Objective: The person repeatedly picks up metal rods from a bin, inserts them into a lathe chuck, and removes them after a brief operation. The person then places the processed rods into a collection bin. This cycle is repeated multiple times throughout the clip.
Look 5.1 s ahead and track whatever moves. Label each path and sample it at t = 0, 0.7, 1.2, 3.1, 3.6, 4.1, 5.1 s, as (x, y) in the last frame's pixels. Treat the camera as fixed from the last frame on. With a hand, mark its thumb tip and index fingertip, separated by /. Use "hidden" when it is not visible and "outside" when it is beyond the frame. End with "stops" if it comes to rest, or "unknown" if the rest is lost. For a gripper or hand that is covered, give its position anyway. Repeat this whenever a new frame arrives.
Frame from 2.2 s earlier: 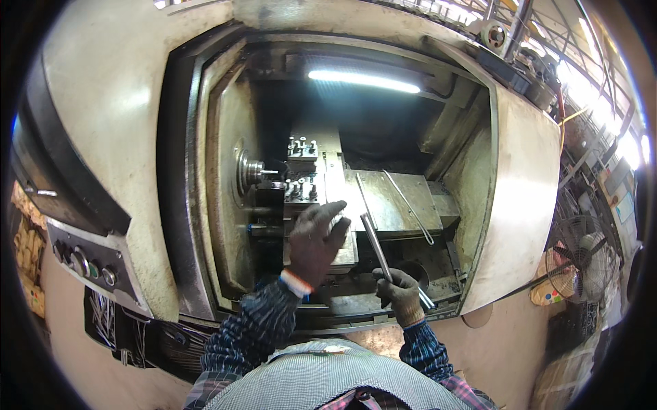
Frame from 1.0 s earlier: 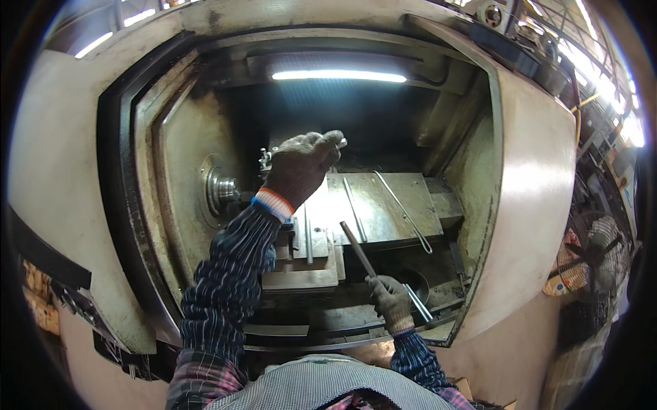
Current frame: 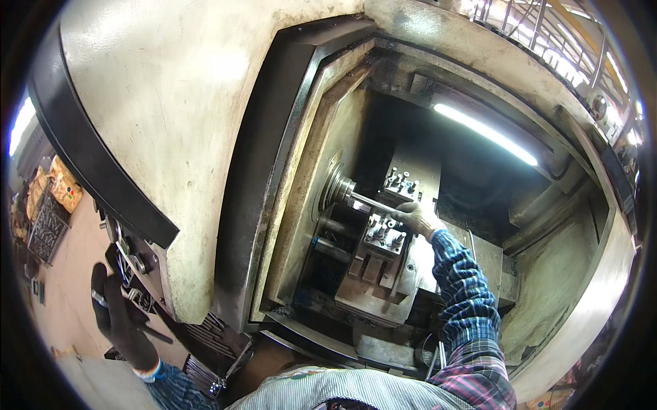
steel rod: (376, 204) (344, 194) hidden hidden hidden hidden hidden
steel rod: (133, 320) (128, 285) (174, 288) outside hidden hidden hidden
left hand: (105, 288)/(99, 270) (127, 267)/(117, 251) (161, 277)/(144, 262) outside unknown
right hand: (387, 212)/(392, 209) (346, 202)/(358, 190) (344, 206)/(353, 185) (233, 327)/(220, 310) outside outside unknown

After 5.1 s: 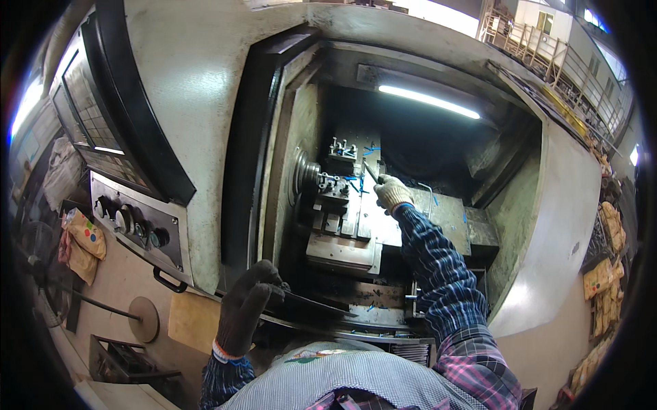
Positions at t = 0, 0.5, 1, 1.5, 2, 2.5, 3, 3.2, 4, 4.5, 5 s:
steel rod: (374, 175) (367, 198) (356, 248) (415, 233) (398, 241) (382, 281) (383, 290) (371, 285) (353, 174) (344, 182) (331, 182)
steel rod: (325, 175) (325, 175) (325, 175) (325, 175) (325, 175) (325, 178) (325, 180) (366, 189) hidden hidden hidden
left hand: (265, 286)/(270, 265) (277, 275)/(283, 259) (316, 265)/(322, 249) (305, 256)/(311, 242) (340, 221)/(340, 212) (339, 167)/(333, 161) (374, 195)/(371, 193) (394, 200)/(393, 198) (135, 245)/(115, 230) (150, 245)/(131, 236) (148, 252)/(130, 241)
right hand: (378, 187)/(378, 184) (367, 211)/(368, 206) (356, 285)/(361, 265) (413, 248)/(416, 239) (405, 258)/(406, 247) (388, 303)/(391, 290) (385, 317)/(392, 305) (374, 307)/(379, 295) (372, 185)/(376, 181) (365, 190)/(366, 187) (341, 187)/(348, 182)

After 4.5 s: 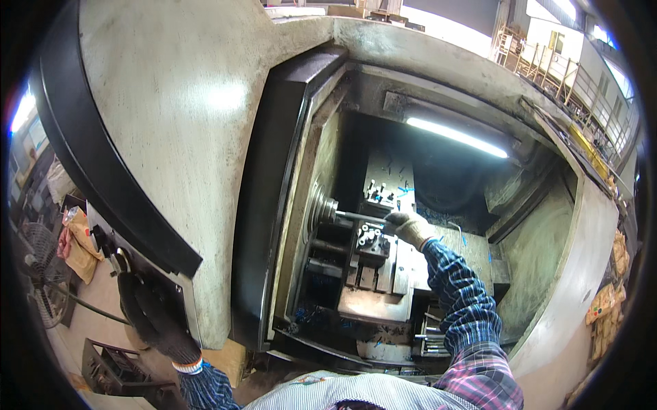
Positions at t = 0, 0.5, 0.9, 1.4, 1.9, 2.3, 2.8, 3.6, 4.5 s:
steel rod: (362, 218) (349, 217) (337, 213) (340, 212) (341, 213) (346, 215) hidden hidden hidden
left hand: (149, 291)/(128, 279) (148, 291)/(127, 278) (150, 292)/(134, 281) (149, 291)/(131, 277) (161, 307)/(149, 287) (228, 344)/(199, 320) (490, 307)/(497, 270) (544, 307)/(543, 293) (542, 294)/(535, 282)
right hand: (385, 228)/(386, 224) (359, 223)/(366, 217) (334, 225)/(344, 214) (339, 229)/(343, 212) (340, 217)/(352, 206) (344, 234)/(355, 209) (427, 375)/(441, 367) outside outside

